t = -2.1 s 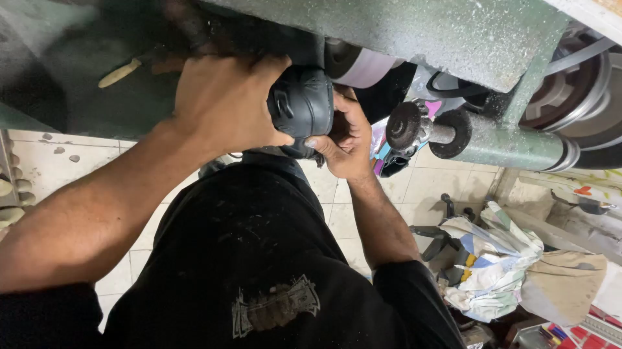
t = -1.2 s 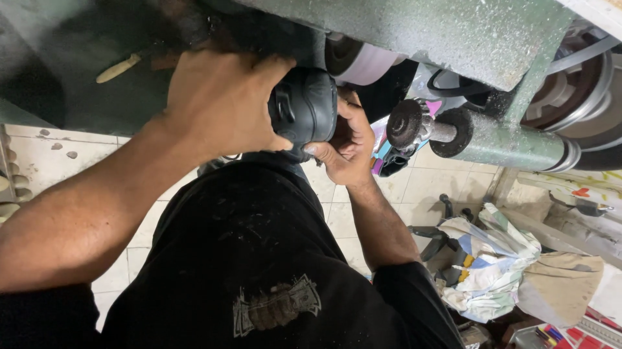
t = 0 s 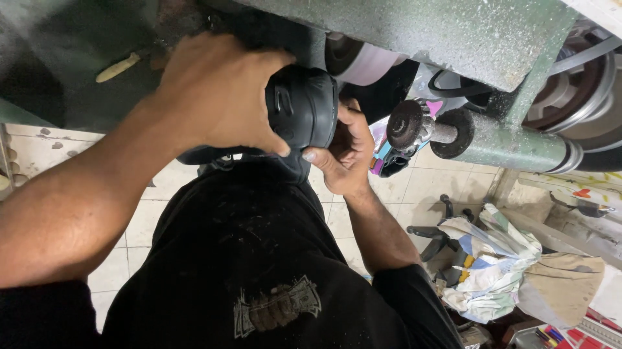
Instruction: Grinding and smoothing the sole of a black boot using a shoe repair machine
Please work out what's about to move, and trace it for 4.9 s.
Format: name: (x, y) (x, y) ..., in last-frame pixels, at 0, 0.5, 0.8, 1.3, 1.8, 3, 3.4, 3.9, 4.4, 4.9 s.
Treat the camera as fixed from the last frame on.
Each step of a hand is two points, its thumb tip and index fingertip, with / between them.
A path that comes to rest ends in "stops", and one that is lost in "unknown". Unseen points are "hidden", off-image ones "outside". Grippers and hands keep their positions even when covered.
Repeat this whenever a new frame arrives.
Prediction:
black boot: (292, 116) (288, 116) (284, 109) (285, 115) (296, 107) (298, 99) (295, 106) (289, 113) (287, 121) (286, 119)
left hand: (284, 154)/(291, 59) (282, 144)/(291, 50) (280, 132)/(288, 39) (274, 154)/(286, 59) (295, 128)/(288, 76) (325, 130)/(288, 67) (287, 130)/(294, 54) (285, 132)/(288, 44) (280, 145)/(303, 60) (280, 142)/(302, 56)
right hand: (310, 153)/(330, 106) (308, 141)/(326, 101) (306, 129)/(321, 94) (300, 152)/(321, 107) (313, 141)/(333, 99) (313, 132)/(332, 88) (316, 137)/(336, 90) (314, 128)/(336, 84) (312, 147)/(336, 97) (311, 140)/(335, 95)

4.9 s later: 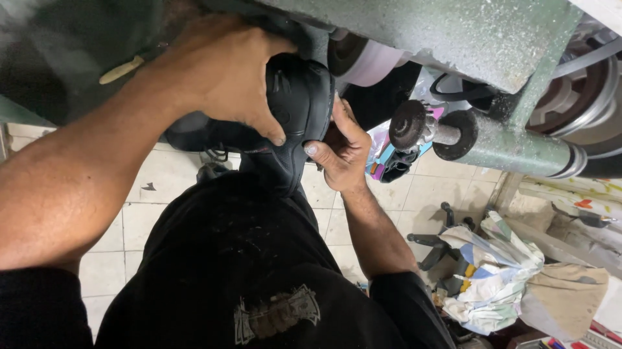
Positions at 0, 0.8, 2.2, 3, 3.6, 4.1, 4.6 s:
black boot: (286, 122) (271, 123) (271, 130) (265, 151) (278, 162) (281, 156) (277, 148)
left hand: (279, 145)/(302, 60) (287, 119)/(290, 27) (286, 125)/(296, 59) (285, 140)/(282, 50) (297, 155)/(296, 54) (306, 147)/(297, 57) (304, 128)/(301, 49)
right hand: (310, 144)/(335, 99) (314, 120)/(333, 84) (314, 126)/(334, 89) (293, 165)/(322, 104) (306, 172)/(336, 101) (313, 165)/(336, 95) (316, 148)/(332, 90)

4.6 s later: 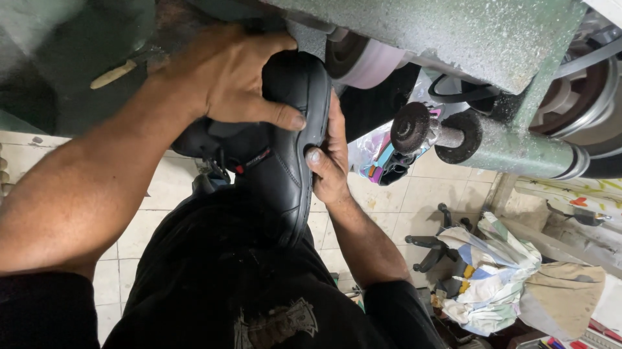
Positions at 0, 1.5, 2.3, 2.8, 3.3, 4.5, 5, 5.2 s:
black boot: (274, 151) (268, 158) (274, 151) (267, 177) (268, 173) (275, 167) (266, 194) (265, 189)
left hand: (301, 131)/(297, 51) (302, 111)/(299, 52) (305, 78)/(293, 61) (300, 113)/(305, 73) (306, 92)/(310, 69) (310, 71)/(310, 66) (305, 105)/(317, 84) (308, 99)/(308, 85)
right hand: (314, 151)/(329, 92) (319, 149)/(327, 94) (330, 120)/(323, 78) (331, 154)/(332, 100) (326, 140)/(331, 98) (330, 118)/(321, 92) (327, 154)/(330, 110) (328, 148)/(330, 105)

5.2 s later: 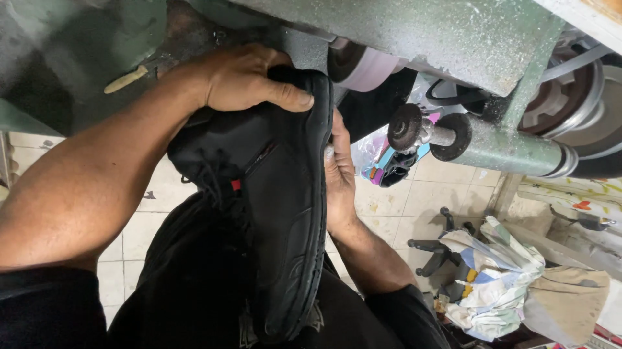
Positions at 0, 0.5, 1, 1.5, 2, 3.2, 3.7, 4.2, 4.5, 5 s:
black boot: (270, 186) (275, 177) (279, 163) (283, 152) (275, 191) (289, 152) (294, 142) (293, 135) (273, 148) (286, 190)
left hand: (310, 101)/(310, 89) (311, 87)/(302, 87) (310, 72)/(312, 58) (309, 61)/(317, 48) (313, 104)/(308, 92) (312, 55)/(307, 62) (304, 50)/(293, 21) (298, 52)/(300, 33) (290, 72)/(279, 52) (316, 96)/(309, 101)
right hand: (329, 147)/(331, 108) (331, 134)/(327, 102) (330, 115)/(322, 88) (331, 106)/(319, 90) (333, 152)/(330, 110) (331, 108)/(328, 86) (332, 106)/(322, 82) (335, 129)/(322, 89) (337, 185)/(324, 126) (291, 340)/(349, 222)

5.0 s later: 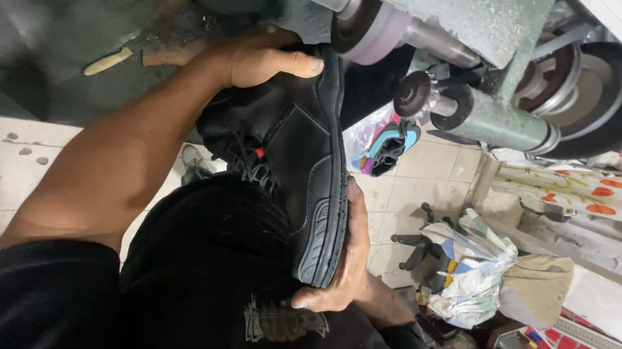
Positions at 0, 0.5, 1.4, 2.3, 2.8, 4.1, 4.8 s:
black boot: (290, 157) (294, 147) (300, 106) (294, 96) (289, 91) (286, 105) (292, 90)
left hand: (318, 65)/(308, 74) (317, 54)/(318, 52) (311, 20)/(310, 10) (305, 20)/outside (298, 21)/outside (318, 13)/outside (314, 9)/outside
right hand: (301, 302)/(355, 185) (309, 276)/(360, 173) (328, 216)/(360, 119) (329, 196)/(354, 103) (321, 186)/(346, 99) (295, 220)/(340, 131) (309, 189)/(345, 102)

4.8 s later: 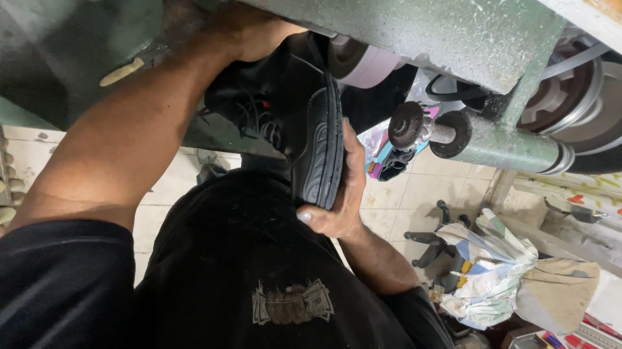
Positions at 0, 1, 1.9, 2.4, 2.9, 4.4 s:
black boot: (292, 109) (291, 91) (289, 114) (292, 103) (292, 92) (289, 89)
left hand: (315, 24)/(305, 3) (319, 29)/outside (322, 25)/outside unknown
right hand: (305, 214)/(343, 124) (307, 185)/(335, 97) (297, 230)/(341, 135) (300, 214)/(337, 118) (304, 196)/(335, 103) (311, 175)/(332, 96)

